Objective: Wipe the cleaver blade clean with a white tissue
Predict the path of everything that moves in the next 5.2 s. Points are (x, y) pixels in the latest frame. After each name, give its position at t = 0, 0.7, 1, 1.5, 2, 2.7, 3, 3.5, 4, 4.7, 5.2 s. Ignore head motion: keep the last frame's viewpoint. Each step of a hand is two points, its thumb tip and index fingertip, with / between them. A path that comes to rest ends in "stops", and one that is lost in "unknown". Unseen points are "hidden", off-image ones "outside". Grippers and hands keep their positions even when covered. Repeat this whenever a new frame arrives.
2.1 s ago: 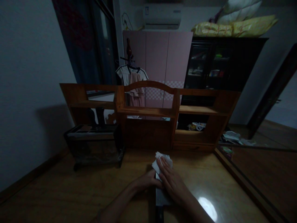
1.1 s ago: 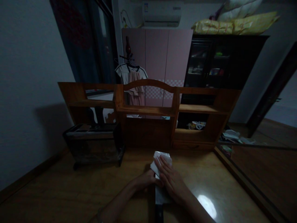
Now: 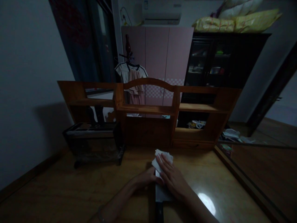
white tissue: (162, 160) (166, 156) (164, 159) (172, 156) (163, 159) (160, 163) (166, 158) (173, 156) (159, 163) (167, 158) (167, 158)
right hand: (160, 174)/(158, 158) (162, 171)/(164, 154) (160, 173)/(160, 156) (165, 166)/(170, 150) (159, 174)/(159, 157) (158, 178)/(157, 159) (161, 174)/(162, 156) (165, 167)/(171, 151) (157, 179)/(156, 159) (162, 171)/(164, 154) (163, 170)/(164, 154)

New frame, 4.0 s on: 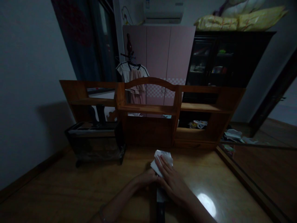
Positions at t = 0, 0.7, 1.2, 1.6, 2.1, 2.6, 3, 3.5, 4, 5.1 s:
white tissue: (161, 163) (169, 158) (169, 158) (169, 158) (169, 158) (169, 158) (170, 157) (172, 154) (172, 157) (175, 157)
right hand: (159, 179)/(158, 160) (164, 171)/(166, 154) (164, 171)/(166, 154) unknown

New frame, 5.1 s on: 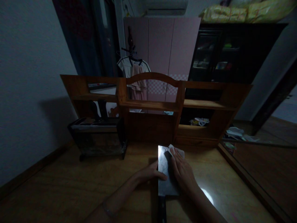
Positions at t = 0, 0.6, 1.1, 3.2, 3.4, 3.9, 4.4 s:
white tissue: (176, 153) (174, 153) (164, 157) (166, 156) (171, 152) (178, 152) (166, 155)
right hand: (172, 160)/(170, 149) (171, 162)/(168, 150) (163, 170)/(157, 158) (165, 168)/(160, 155) (168, 163)/(165, 151) (174, 159)/(171, 148) (164, 167)/(159, 155)

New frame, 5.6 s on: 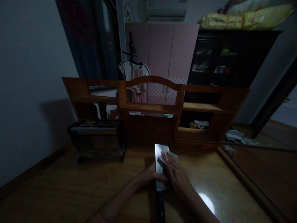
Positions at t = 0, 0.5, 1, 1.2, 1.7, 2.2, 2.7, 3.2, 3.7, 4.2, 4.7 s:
white tissue: (168, 159) (168, 158) (170, 158) (176, 157) (160, 164) (172, 160) (159, 167) (162, 163) (169, 159) (165, 158) (159, 167)
right hand: (167, 167)/(163, 156) (169, 168)/(164, 156) (168, 167)/(164, 156) (172, 165)/(169, 154) (161, 177)/(155, 162) (169, 167)/(166, 156) (160, 179)/(154, 164) (161, 175)/(156, 161) (165, 169)/(163, 156) (160, 174)/(160, 157) (157, 182)/(154, 163)

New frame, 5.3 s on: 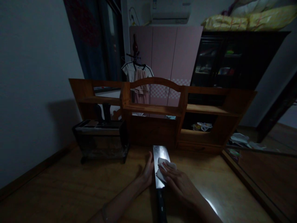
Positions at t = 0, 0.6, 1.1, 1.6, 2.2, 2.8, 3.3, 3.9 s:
steel cleaver with black handle: (160, 174) (160, 174) (162, 178) (164, 179) (162, 178) (162, 175) stops
white tissue: (165, 169) (169, 168) (169, 164) (179, 158) (167, 166) (170, 158) (160, 173) (171, 160)
left hand: (153, 152)/(168, 160) (155, 153)/(169, 159) (156, 154)/(171, 161) (159, 155)/(173, 161) (157, 154)/(169, 160) (160, 155)/(169, 157) (155, 153)/(166, 161) (155, 152)/(170, 159)
right hand: (167, 179)/(160, 166) (168, 177)/(162, 166) (165, 175)/(163, 159) (172, 167)/(175, 152) (169, 179)/(164, 161) (175, 170)/(170, 157) (169, 178)/(158, 168) (175, 170)/(170, 160)

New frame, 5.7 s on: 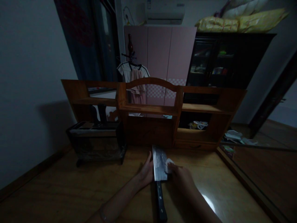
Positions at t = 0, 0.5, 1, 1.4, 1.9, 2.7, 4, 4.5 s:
white tissue: (169, 165) (157, 170) (168, 166) (170, 166) (159, 168) (158, 171) (161, 169) (163, 164)
right hand: (173, 170)/(167, 166) (166, 178)/(155, 168) (172, 172)/(164, 166) (174, 171)/(168, 165) (167, 177)/(157, 166) (166, 177)/(156, 167) (168, 178)/(157, 169) (172, 175)/(161, 164)

